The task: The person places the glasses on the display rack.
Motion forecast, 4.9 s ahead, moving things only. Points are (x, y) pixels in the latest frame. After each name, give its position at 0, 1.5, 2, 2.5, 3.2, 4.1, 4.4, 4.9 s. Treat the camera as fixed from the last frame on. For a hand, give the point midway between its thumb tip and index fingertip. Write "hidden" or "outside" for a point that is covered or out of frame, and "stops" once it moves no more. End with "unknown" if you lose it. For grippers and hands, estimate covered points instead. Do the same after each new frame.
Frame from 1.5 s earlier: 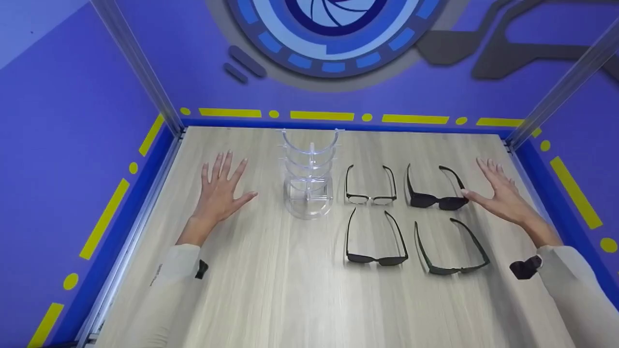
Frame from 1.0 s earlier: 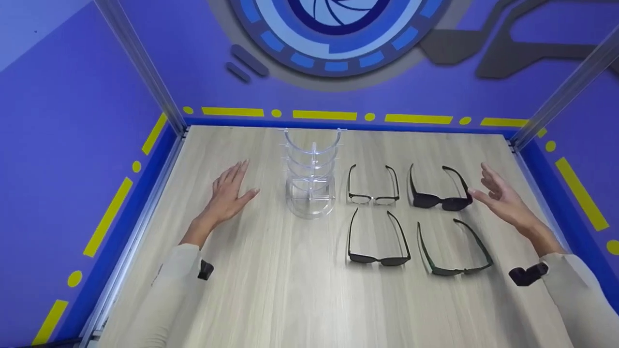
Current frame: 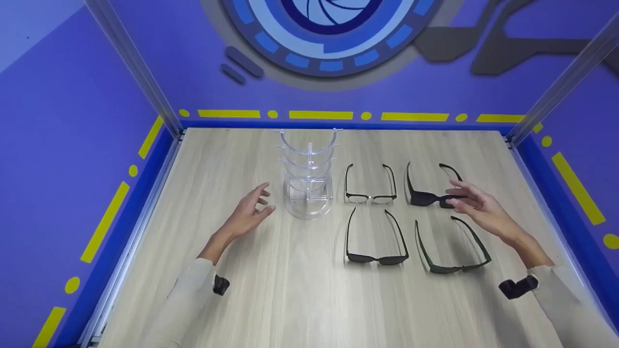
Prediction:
slim black sunglasses: (376, 257) (376, 257) (376, 257) (376, 257) (376, 258) (370, 261) (364, 262) (357, 264)
left hand: (276, 198) (333, 233) (344, 239) (348, 237) (352, 239) (345, 242) (339, 244) (332, 245)
right hand: (455, 195) (419, 239) (413, 242) (410, 241) (407, 247) (403, 249) (397, 251) (392, 251)

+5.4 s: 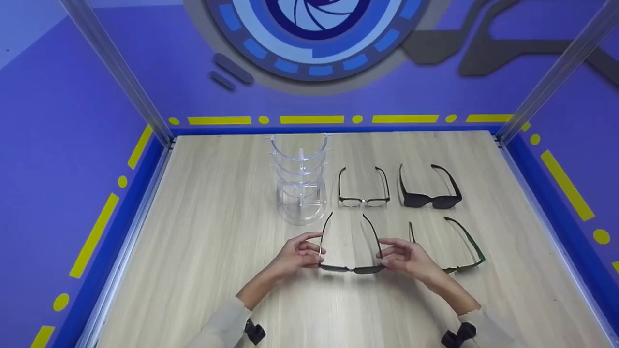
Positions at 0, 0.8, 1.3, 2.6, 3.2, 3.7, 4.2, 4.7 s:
slim black sunglasses: (350, 268) (339, 261) (327, 252) (310, 230) (305, 218) (301, 207) (303, 201) (302, 200)
left hand: (325, 250) (313, 245) (300, 238) (284, 219) (279, 210) (276, 200) (279, 193) (279, 192)
right hand: (385, 254) (373, 245) (360, 236) (342, 217) (336, 204) (331, 193) stops

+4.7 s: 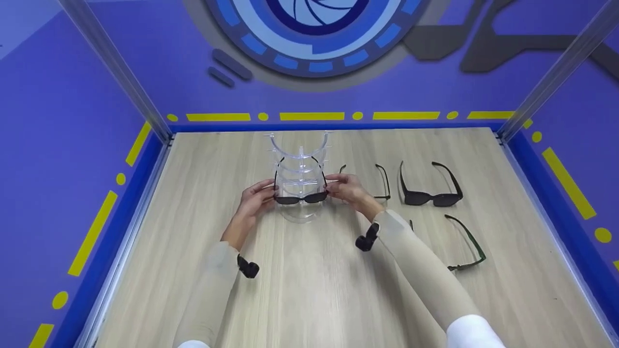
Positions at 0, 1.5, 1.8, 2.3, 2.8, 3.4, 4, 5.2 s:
left hand: (278, 190) (266, 200) (274, 212) (301, 228) (329, 235) (364, 242) (391, 244) (418, 250)
right hand: (330, 188) (348, 189) (372, 196) (425, 203) (460, 202) (492, 217) (495, 227) (477, 244)

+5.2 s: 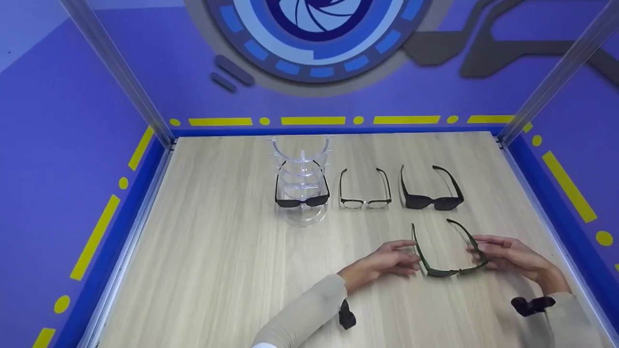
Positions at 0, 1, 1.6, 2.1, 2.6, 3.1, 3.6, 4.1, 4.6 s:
green-framed sunglasses: (457, 270) (454, 271) (437, 268) (413, 266) (382, 268) (362, 266) (351, 264) (342, 261) (335, 257)
left hand: (420, 254) (417, 252) (399, 248) (376, 247) (350, 251) (333, 249) (322, 245) (314, 243) (307, 239)
right hand: (480, 247) (481, 247) (465, 243) (441, 241) (411, 241) (392, 240) (380, 238) (372, 235) (367, 230)

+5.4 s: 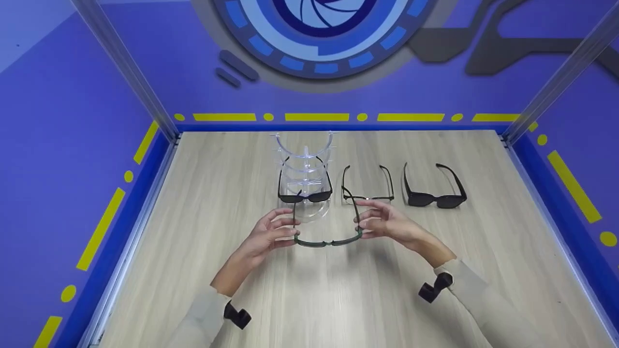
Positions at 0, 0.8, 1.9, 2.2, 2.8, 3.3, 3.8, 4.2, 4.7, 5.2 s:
green-framed sunglasses: (328, 242) (317, 228) (306, 204) (306, 198) (304, 190) stops
left hand: (298, 225) (287, 211) (279, 191) (279, 185) (277, 176) (280, 175) (280, 176) (279, 176) (270, 178) (266, 190)
right hand: (362, 217) (351, 207) (342, 186) (340, 183) (335, 175) (338, 174) (338, 176) (337, 176) (345, 175) (354, 184)

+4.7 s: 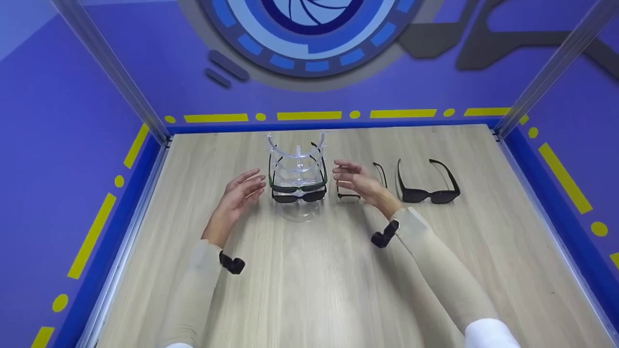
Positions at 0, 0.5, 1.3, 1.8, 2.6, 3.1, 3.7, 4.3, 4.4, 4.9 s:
left hand: (263, 179) (260, 191) (279, 207) (296, 217) (325, 224) (334, 221) (336, 210) (342, 204) stops
right hand: (339, 173) (348, 183) (351, 195) (357, 206) (382, 208) (392, 208) (398, 204) (391, 203) stops

